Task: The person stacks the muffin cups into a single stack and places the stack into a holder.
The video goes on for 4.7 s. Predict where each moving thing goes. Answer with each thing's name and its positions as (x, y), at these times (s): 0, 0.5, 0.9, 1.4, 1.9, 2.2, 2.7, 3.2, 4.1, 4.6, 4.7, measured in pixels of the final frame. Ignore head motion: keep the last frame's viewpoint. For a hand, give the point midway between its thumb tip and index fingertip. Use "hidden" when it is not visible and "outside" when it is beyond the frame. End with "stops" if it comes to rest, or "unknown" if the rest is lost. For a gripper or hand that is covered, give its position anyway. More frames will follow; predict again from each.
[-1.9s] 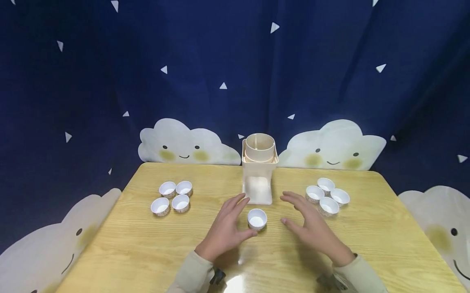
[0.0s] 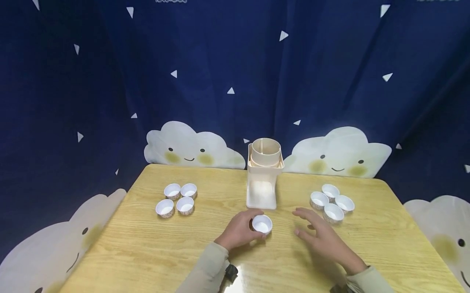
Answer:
right hand: (296, 221) (299, 220) (310, 216) (331, 208) (350, 201) (354, 201) (352, 203) (351, 202) (346, 204) stops

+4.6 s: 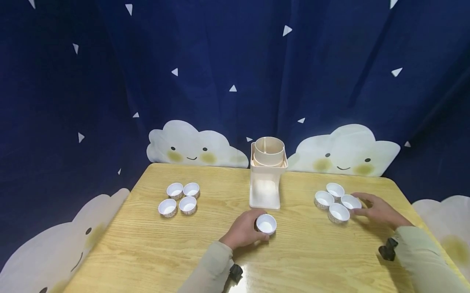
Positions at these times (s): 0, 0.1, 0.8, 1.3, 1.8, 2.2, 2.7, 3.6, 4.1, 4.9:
white paper muffin cup: (350, 203) (350, 204) (360, 200) (362, 198) (359, 196) (347, 194) (333, 197) (310, 203) (294, 206) (276, 213)
right hand: (351, 204) (351, 204) (362, 199) (364, 197) (359, 195) (349, 193) (335, 196) (313, 202) (298, 204) (279, 211)

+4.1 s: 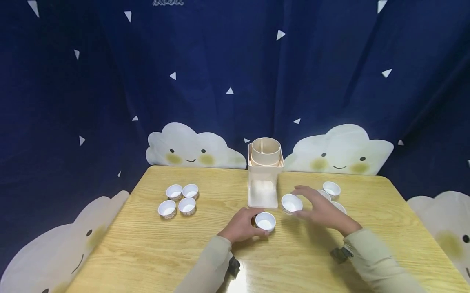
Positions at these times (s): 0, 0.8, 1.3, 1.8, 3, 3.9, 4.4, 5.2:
white paper muffin cup: (292, 204) (274, 211) (270, 213) (268, 214) (266, 218) stops
right hand: (295, 203) (277, 210) (274, 213) (272, 214) (269, 218) (272, 213) (287, 207) (321, 200)

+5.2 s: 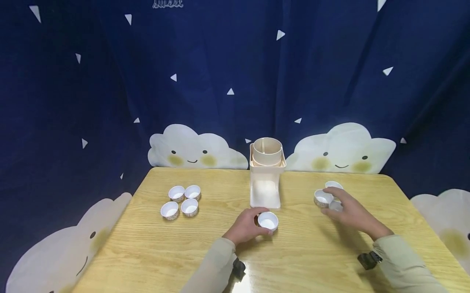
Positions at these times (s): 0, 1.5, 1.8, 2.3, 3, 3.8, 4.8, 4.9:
white paper muffin cup: (337, 209) (338, 210) (338, 209) (335, 207) (311, 206) (286, 212) (272, 214) (271, 214)
right hand: (324, 199) (335, 208) (335, 208) (333, 205) (310, 205) (285, 210) (273, 214) (273, 214)

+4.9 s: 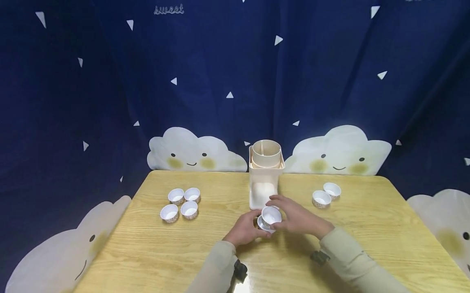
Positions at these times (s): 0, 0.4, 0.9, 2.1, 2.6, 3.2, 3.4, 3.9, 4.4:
right hand: (273, 215) (270, 216) (270, 218) (271, 217) (295, 209) (324, 192) (326, 188) (332, 183) (335, 186)

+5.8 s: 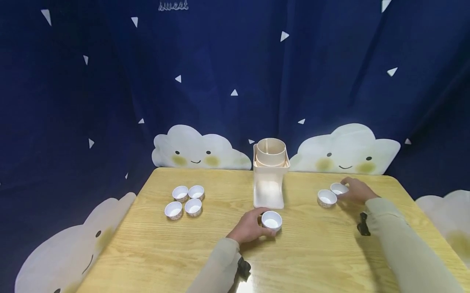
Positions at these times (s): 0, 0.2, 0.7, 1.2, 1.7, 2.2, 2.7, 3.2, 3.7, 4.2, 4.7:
white paper muffin cup: (339, 190) (342, 190) (348, 188) (344, 187) (331, 187) (319, 192) (306, 202) (290, 212) (278, 214) stops
right hand: (342, 192) (344, 191) (348, 189) (344, 186) (331, 187) (320, 191) (307, 202) (292, 211) (281, 213) stops

